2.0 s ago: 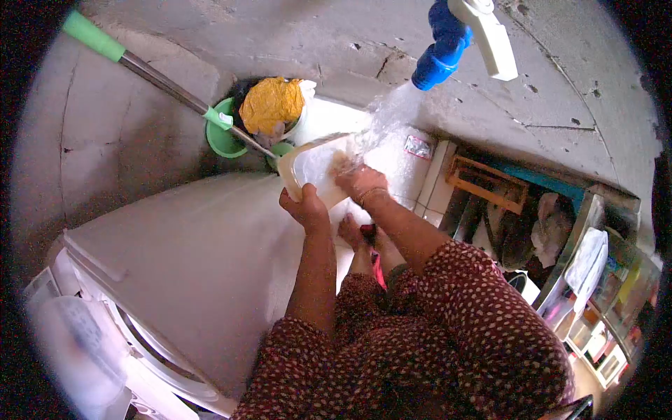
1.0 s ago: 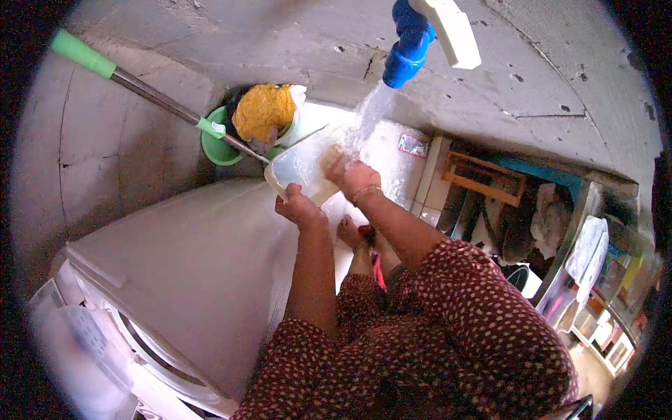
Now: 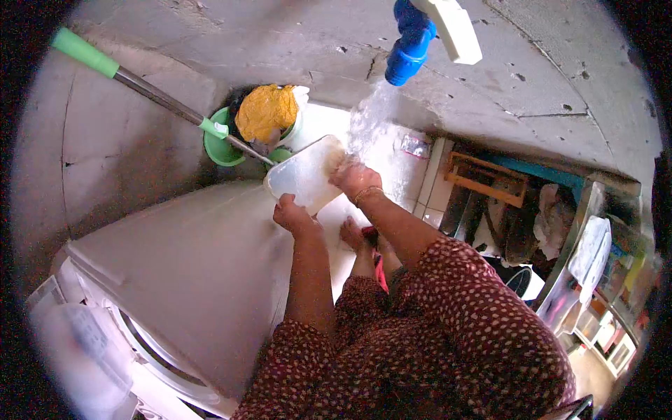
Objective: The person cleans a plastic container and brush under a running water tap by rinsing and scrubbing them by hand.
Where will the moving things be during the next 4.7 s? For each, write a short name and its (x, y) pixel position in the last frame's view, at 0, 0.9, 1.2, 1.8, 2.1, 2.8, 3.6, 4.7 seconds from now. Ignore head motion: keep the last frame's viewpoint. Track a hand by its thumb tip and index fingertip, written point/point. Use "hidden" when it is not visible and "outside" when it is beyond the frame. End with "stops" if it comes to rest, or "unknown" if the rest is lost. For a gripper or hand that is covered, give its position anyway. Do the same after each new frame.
translucent white plastic container: (306, 174) (324, 176) (319, 171) (317, 177) (323, 184) (357, 197) (371, 168) (367, 198)
wooden brush with red-tipped handle: (337, 161) (372, 161) (365, 178) (367, 176) (374, 170) (385, 163) (403, 156) (410, 181)
left hand: (288, 194)/(290, 191) (299, 189)/(293, 188) (305, 184)/(285, 188) (319, 192)/(295, 190) (308, 192)/(309, 191) (356, 207)/(360, 207) (341, 168)/(335, 171) (349, 153)/(337, 142)
right hand: (329, 179)/(342, 169) (353, 173)/(373, 159) (355, 192)/(356, 186) (356, 202)/(354, 187) (351, 168)/(362, 170) (359, 177)/(386, 163) (389, 172)/(405, 142) (392, 184)/(381, 174)

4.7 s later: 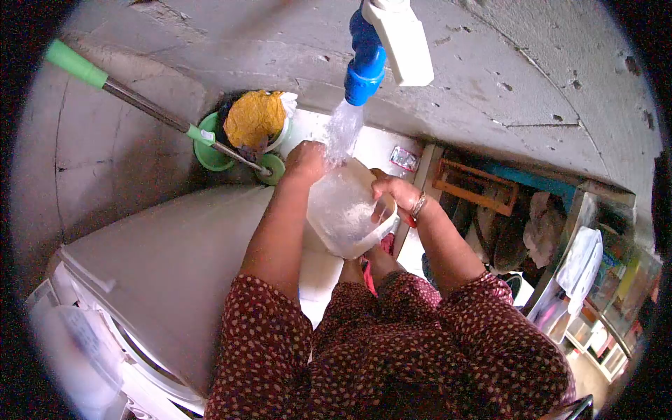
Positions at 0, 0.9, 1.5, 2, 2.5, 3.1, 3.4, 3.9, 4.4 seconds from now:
translucent white plastic container: (350, 208) (347, 163) (353, 164) (351, 178) (334, 166) (301, 167) (296, 163) (292, 159) (284, 156)
wooden brush with red-tipped handle: (391, 192) (389, 156) (392, 154) (383, 153) (384, 160) (321, 190) (320, 189) (308, 190) (327, 190)
left hand: (333, 161)/(322, 151) (318, 191)/(311, 192) (326, 183)/(325, 180) (313, 155)/(327, 158) (301, 171)/(299, 164) (278, 181)/(263, 181) (275, 175)/(261, 172) (271, 172)/(253, 171) (274, 164)/(249, 162)
right hand: (372, 195)/(362, 185) (376, 179)/(394, 153) (384, 177)/(394, 146) (382, 172)/(378, 143) (382, 171)/(379, 150) (315, 193)/(313, 191) (312, 195)/(304, 192) (307, 194)/(295, 186) (301, 210)/(289, 190)

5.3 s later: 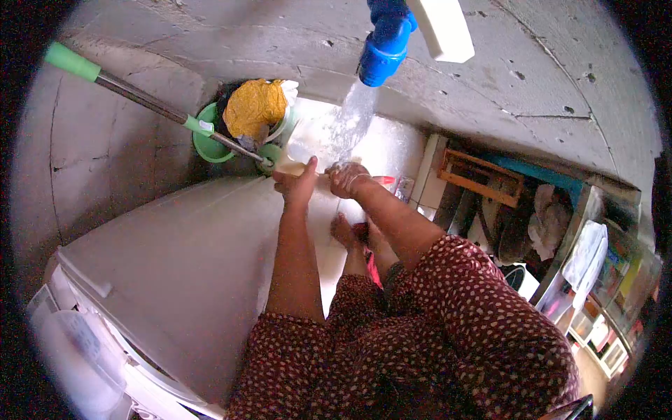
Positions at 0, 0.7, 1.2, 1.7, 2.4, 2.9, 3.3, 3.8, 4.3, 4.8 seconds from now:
translucent white plastic container: (315, 143) (332, 150) (324, 149) (309, 207) (411, 203) (418, 189) (430, 185) (428, 197) (432, 188) (435, 168)
wooden brush with red-tipped handle: (362, 180) (385, 181) (381, 190) (378, 229) (440, 215) (430, 204) (440, 200) (442, 210) (440, 196) (446, 175)
left hand: (317, 160)/(276, 168) (295, 158)/(274, 169) (287, 159)/(259, 166) (268, 173)/(217, 168) (246, 383)/(202, 362) (225, 366)/(176, 342) (223, 361)/(175, 339) (225, 361)/(182, 342) (220, 355)/(184, 337) (220, 356)/(186, 343)
right hand: (330, 190)/(332, 183) (356, 187)/(355, 183) (339, 186)/(334, 175) (346, 205)/(334, 207) (422, 222)/(417, 214) (424, 210)/(422, 196) (433, 202)/(438, 193) (422, 209)/(439, 198) (428, 202)/(438, 190) (432, 175)/(444, 168)

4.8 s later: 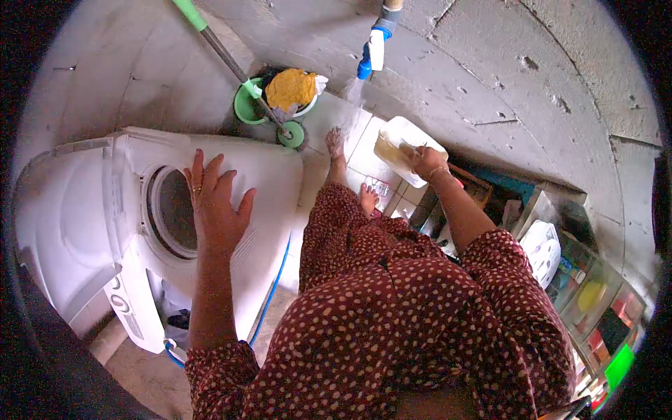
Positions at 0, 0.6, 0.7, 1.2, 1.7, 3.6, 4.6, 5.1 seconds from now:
translucent white plastic container: (407, 150) (405, 148) (402, 152) (392, 172) (359, 180) hidden (343, 221) (349, 230)
wooden brush with red-tipped handle: (415, 156) (412, 154) (409, 159) (399, 177) (368, 185) hidden (349, 218) (356, 228)
right hand: (404, 152)/(416, 154) (408, 156)/(410, 156) (406, 160)/(408, 158) (393, 189)/(400, 176) (367, 187)/(355, 181) unknown

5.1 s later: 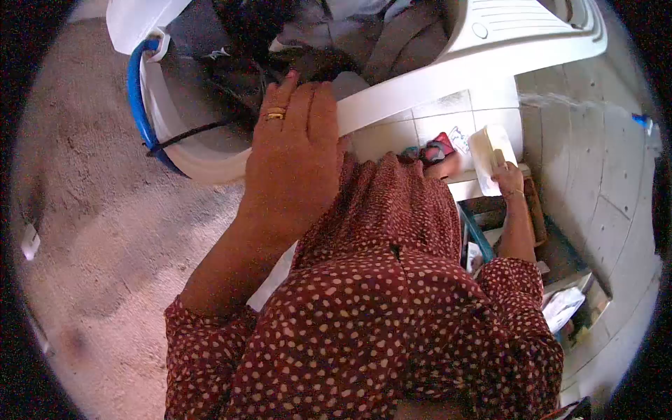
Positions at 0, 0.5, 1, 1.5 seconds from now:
translucent white plastic container: (492, 159) (478, 180) (481, 172) (489, 168)
wooden brush with red-tipped handle: (501, 163) (483, 187) (488, 179) (494, 173)
left hand: (343, 135)/(325, 88) (349, 129)/(326, 93) (352, 123)/(310, 111) (325, 119)/(286, 103)
right hand: (492, 179)/(499, 162) (473, 194)/(483, 190) (482, 194)/(490, 179) (489, 191)/(499, 176)

